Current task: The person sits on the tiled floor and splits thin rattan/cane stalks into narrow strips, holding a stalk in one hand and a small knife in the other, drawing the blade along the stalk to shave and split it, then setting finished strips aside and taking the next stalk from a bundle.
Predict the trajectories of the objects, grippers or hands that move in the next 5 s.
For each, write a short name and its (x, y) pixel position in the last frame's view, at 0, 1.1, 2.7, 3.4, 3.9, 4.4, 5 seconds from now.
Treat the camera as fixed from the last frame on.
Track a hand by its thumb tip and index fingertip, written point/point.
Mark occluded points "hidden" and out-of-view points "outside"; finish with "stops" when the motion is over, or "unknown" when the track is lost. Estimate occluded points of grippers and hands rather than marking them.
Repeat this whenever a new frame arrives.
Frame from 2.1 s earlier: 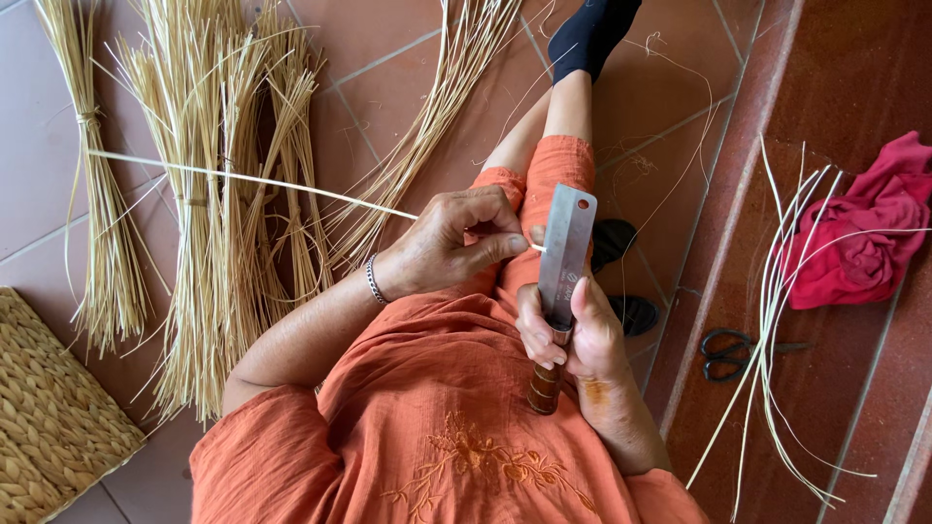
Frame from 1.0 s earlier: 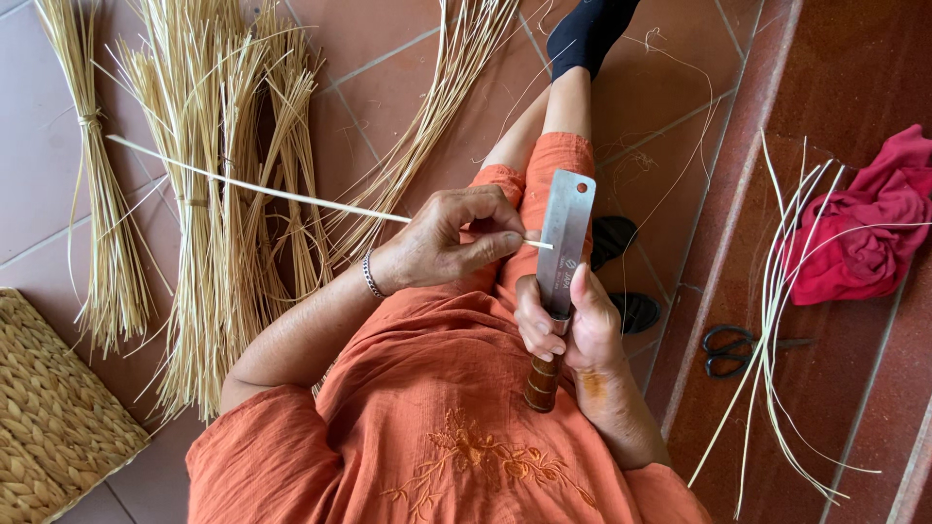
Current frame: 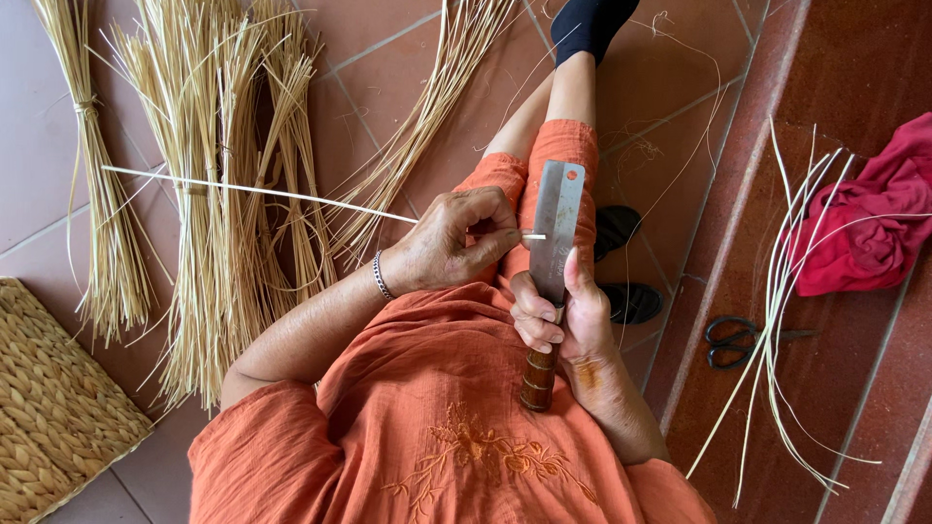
wooden-handled knife: (550, 268) (564, 250) (592, 274) (608, 471) (699, 361) (747, 275) (714, 216)
long thin rattan strip: (320, 201) (355, 253) (398, 268) (456, 295) (559, 382) (556, 317) (525, 270)
left hand: (514, 240)/(502, 234) (541, 246)/(507, 241) (510, 252)/(511, 245) unknown
right hand: (586, 251)/(524, 236) (591, 245)/(552, 231) (626, 265)/(566, 228) (687, 460)/(591, 459) (737, 396)/(636, 408) (782, 295)/(700, 251) (755, 219)/(689, 200)

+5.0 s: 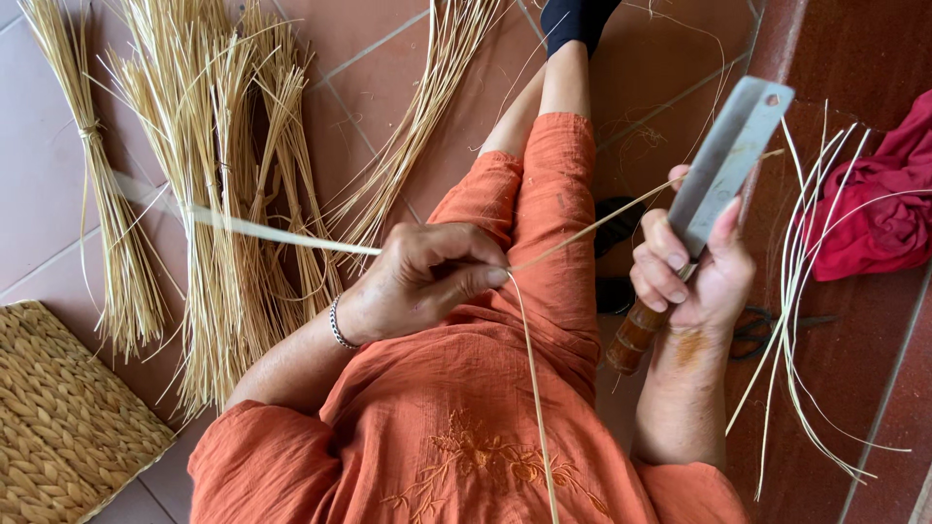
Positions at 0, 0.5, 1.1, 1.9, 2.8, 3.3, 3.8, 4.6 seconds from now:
wooden-handled knife: (706, 204) (756, 245) (564, 256) (605, 214) (644, 205) (575, 198) (595, 198) (596, 231)
long thin rattan strip: (507, 272) (504, 241) (531, 240) (524, 200) (518, 181) (557, 186) (545, 181) (509, 210)
left hand: (500, 276)/(499, 272) (498, 252)/(490, 244) (516, 239)/(495, 228) (516, 210)/(482, 205) (514, 182)/(505, 177) (550, 187)/(515, 188) (546, 182)/(540, 180) (525, 211)/(525, 207)
right hand: (750, 204)/(679, 188) (791, 254)/(708, 181) (598, 260)/(548, 248) (638, 197)/(581, 190) (681, 190)/(618, 157) (604, 192)/(560, 193) (626, 171)/(574, 196) (618, 176)/(560, 171)

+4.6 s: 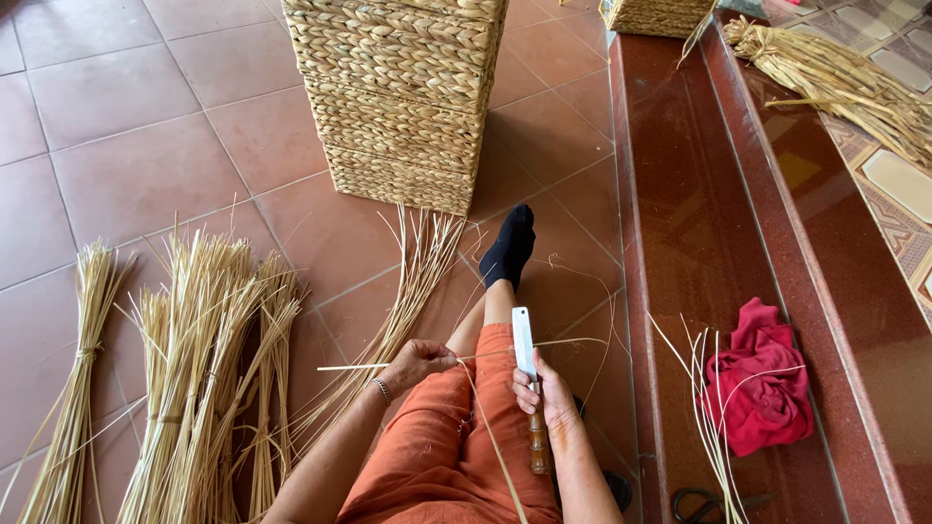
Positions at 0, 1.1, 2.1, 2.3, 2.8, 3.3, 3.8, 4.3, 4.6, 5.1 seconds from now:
wooden-handled knife: (527, 371) (528, 357) (586, 447) (608, 399) (597, 366) (590, 353) (595, 354) (600, 360) (597, 364) (615, 372)
long thin rattan strip: (466, 358) (540, 348) (530, 430) (540, 395) (549, 364) (551, 335) (559, 330) (565, 334) (557, 346) (599, 342)
left hand: (476, 354)/(476, 355) (503, 350)/(492, 340) (465, 373)/(457, 367) (472, 381)/(468, 376) (468, 368)/(464, 362) (464, 363)/(461, 361) (459, 370)/(458, 367) (454, 378)/(465, 367) (453, 395)/(465, 394) (432, 425)/(421, 425)
right hand: (533, 330)/(498, 333) (555, 357)/(511, 360) (615, 452)/(562, 437) (636, 412)/(575, 408) (623, 368)/(574, 351) (614, 344)/(573, 329) (621, 341)/(583, 327) (625, 343)/(589, 329) (620, 345)/(583, 333) (633, 345)/(599, 334)

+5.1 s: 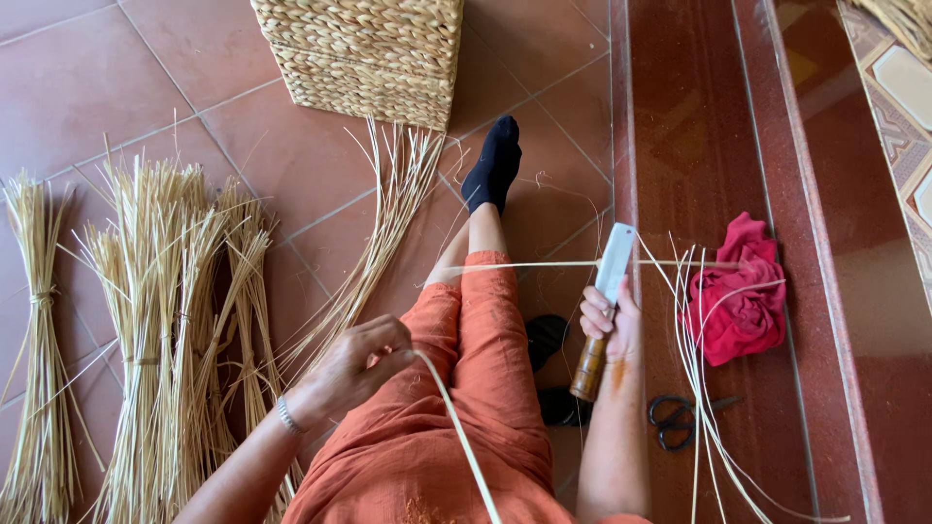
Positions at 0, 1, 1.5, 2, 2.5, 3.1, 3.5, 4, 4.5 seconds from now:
wooden-handled knife: (606, 294) (480, 351) (463, 359) (532, 365) (571, 326) (527, 328) (532, 339) (618, 335) (622, 323)
long thin rattan strip: (590, 263) (485, 235) (489, 282) (483, 290) (511, 276) (587, 253) (541, 278) (538, 283) hidden
left hand: (415, 360)/(404, 360) (425, 331)/(427, 325) (397, 353)/(398, 348) (331, 357)/(334, 352) (292, 344)/(299, 336) (400, 327)/(403, 277) (452, 313)/(450, 310) (377, 308)/(375, 306) (299, 202)/(292, 208)
right hand: (626, 266)/(590, 255) (480, 342)/(462, 296) (457, 341)/(435, 321) (524, 311)/(505, 276) (575, 297)/(558, 258) (532, 311)/(524, 274) (537, 320)/(526, 282) (637, 313)/(629, 270) (637, 286)/(627, 259)

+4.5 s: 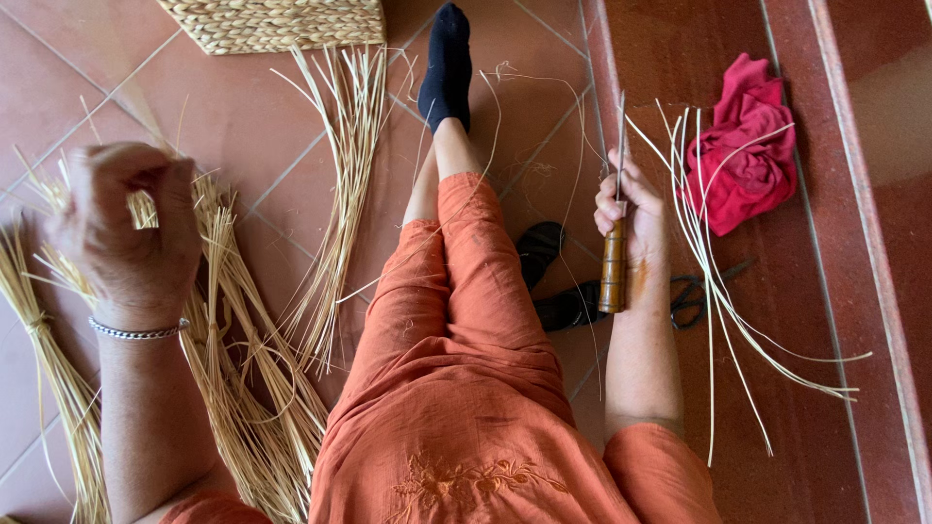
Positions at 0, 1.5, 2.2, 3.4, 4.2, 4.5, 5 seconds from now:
wooden-handled knife: (616, 211) (482, 255) (578, 228) (553, 244) (768, 281) (763, 297) (636, 271)
long thin rattan strip: hidden (499, 184) (483, 196) (506, 241) (733, 285) (740, 308) (707, 278)
thin split rattan strip: hidden hidden hidden hidden hidden (395, 265) (563, 157)
left hand: (174, 161)/(162, 172) (383, 248)/(385, 240) (321, 259)/(327, 250) (509, 245)/(527, 239) (483, 210)/(477, 193) (479, 205)/(477, 203) (491, 220)/(491, 217)
right hand: (626, 164)/(611, 134) (484, 243)/(461, 202) (588, 209)/(576, 156) (539, 260)/(554, 253) (757, 271)/(768, 283) (741, 295)/(758, 296) (641, 256)/(638, 226)

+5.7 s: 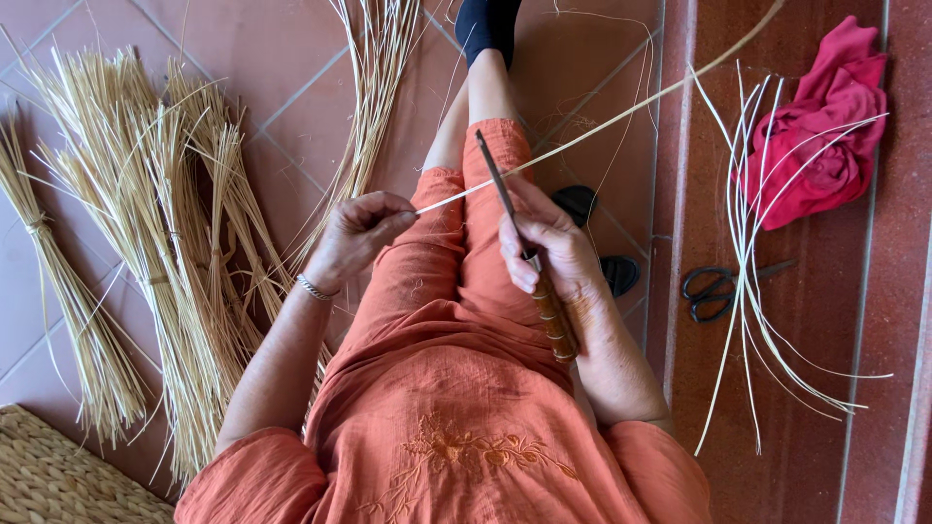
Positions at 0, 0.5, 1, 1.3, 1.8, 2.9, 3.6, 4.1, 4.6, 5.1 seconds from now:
wooden-handled knife: (521, 245) (599, 217) (669, 227) (734, 217) (549, 228) (474, 112) (451, 142) (506, 189) (548, 204) (548, 258)
thin split rattan strip: (597, 128) (550, 154) (511, 173) (393, 141) hidden (284, 73) (275, 70) (359, 124) (473, 148) (477, 202)
left hand: (409, 219)/(413, 215) (315, 230)/(317, 222) (251, 232)/(256, 223) (208, 208)/(212, 208) (225, 118)/(209, 119) (337, 116)/(320, 114) (352, 53)/(345, 46) (408, 121)/(423, 111) (451, 184)/(453, 171) (407, 240)/(409, 231)
right hand: (523, 217)/(504, 169) (609, 191)/(599, 130) (695, 188)/(693, 123) (774, 175)/(786, 121) (558, 210)/(530, 166) (469, 82)/(446, 70) (446, 115)/(422, 94) (504, 161)/(476, 134) (552, 177)/(537, 128) (552, 237)/(539, 177)

